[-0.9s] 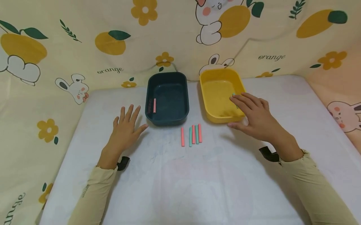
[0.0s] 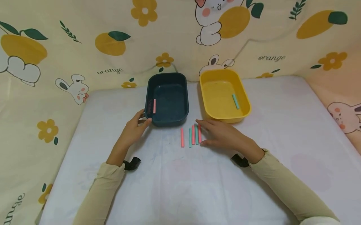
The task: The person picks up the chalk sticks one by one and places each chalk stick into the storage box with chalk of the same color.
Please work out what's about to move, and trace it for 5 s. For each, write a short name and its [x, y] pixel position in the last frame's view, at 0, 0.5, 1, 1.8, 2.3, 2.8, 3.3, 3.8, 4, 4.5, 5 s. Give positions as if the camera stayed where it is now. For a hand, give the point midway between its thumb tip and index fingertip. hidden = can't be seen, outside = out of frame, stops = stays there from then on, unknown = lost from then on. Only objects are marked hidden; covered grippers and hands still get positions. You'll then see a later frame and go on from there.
pink chalk stick: [200, 134] [200, 134] [198, 131] [179, 116] [172, 110] [166, 109] [162, 107] [161, 107] [160, 107] stops
right hand: [202, 133] [202, 134] [200, 131] [180, 114] [173, 109] [167, 108] [162, 105] [162, 105] [161, 104] [159, 104] [164, 103]

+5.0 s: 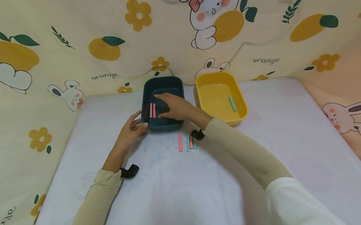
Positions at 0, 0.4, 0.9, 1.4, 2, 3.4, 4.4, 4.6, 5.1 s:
pink chalk stick: [191, 140] [191, 140] [191, 140] [191, 140] [192, 140] [188, 130] [169, 111] [165, 111] [160, 111]
right hand: [160, 107] [176, 118] [192, 126] [191, 138] [191, 140] [189, 130] [170, 109] [166, 110] [161, 110]

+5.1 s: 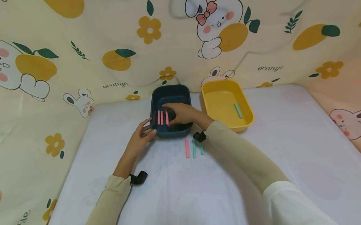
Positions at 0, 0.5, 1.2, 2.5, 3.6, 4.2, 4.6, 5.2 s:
right hand: [168, 116] [168, 115] [167, 116] [176, 116] [195, 146] [193, 149] stops

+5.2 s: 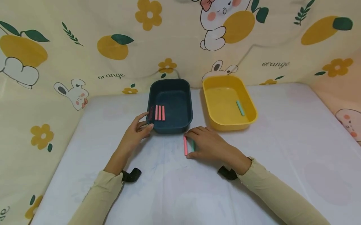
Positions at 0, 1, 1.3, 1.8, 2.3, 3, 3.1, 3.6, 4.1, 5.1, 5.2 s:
pink chalk stick: [186, 146] [186, 146] [184, 146] [182, 143] [178, 133] [169, 113] stops
right hand: [189, 146] [189, 146] [188, 147] [185, 144] [182, 134] [173, 114] stops

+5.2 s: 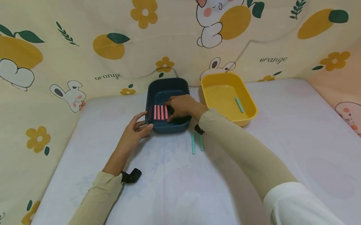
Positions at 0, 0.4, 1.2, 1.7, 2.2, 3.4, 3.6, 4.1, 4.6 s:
left hand: [153, 117] [153, 118] [153, 118] [153, 118] [153, 118] [199, 145] stops
right hand: [169, 112] [172, 111] [230, 110] [247, 106] [247, 107] stops

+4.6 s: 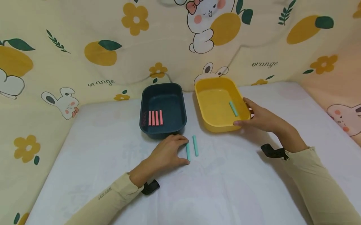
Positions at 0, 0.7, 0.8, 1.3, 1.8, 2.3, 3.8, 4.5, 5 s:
green chalk stick: [188, 151] [210, 128] [214, 123] [223, 109] [224, 109] [224, 109] [229, 111] stops
left hand: [193, 151] [215, 129] [218, 123] [226, 108] [229, 110] [228, 111] [232, 113] [232, 108] [235, 120]

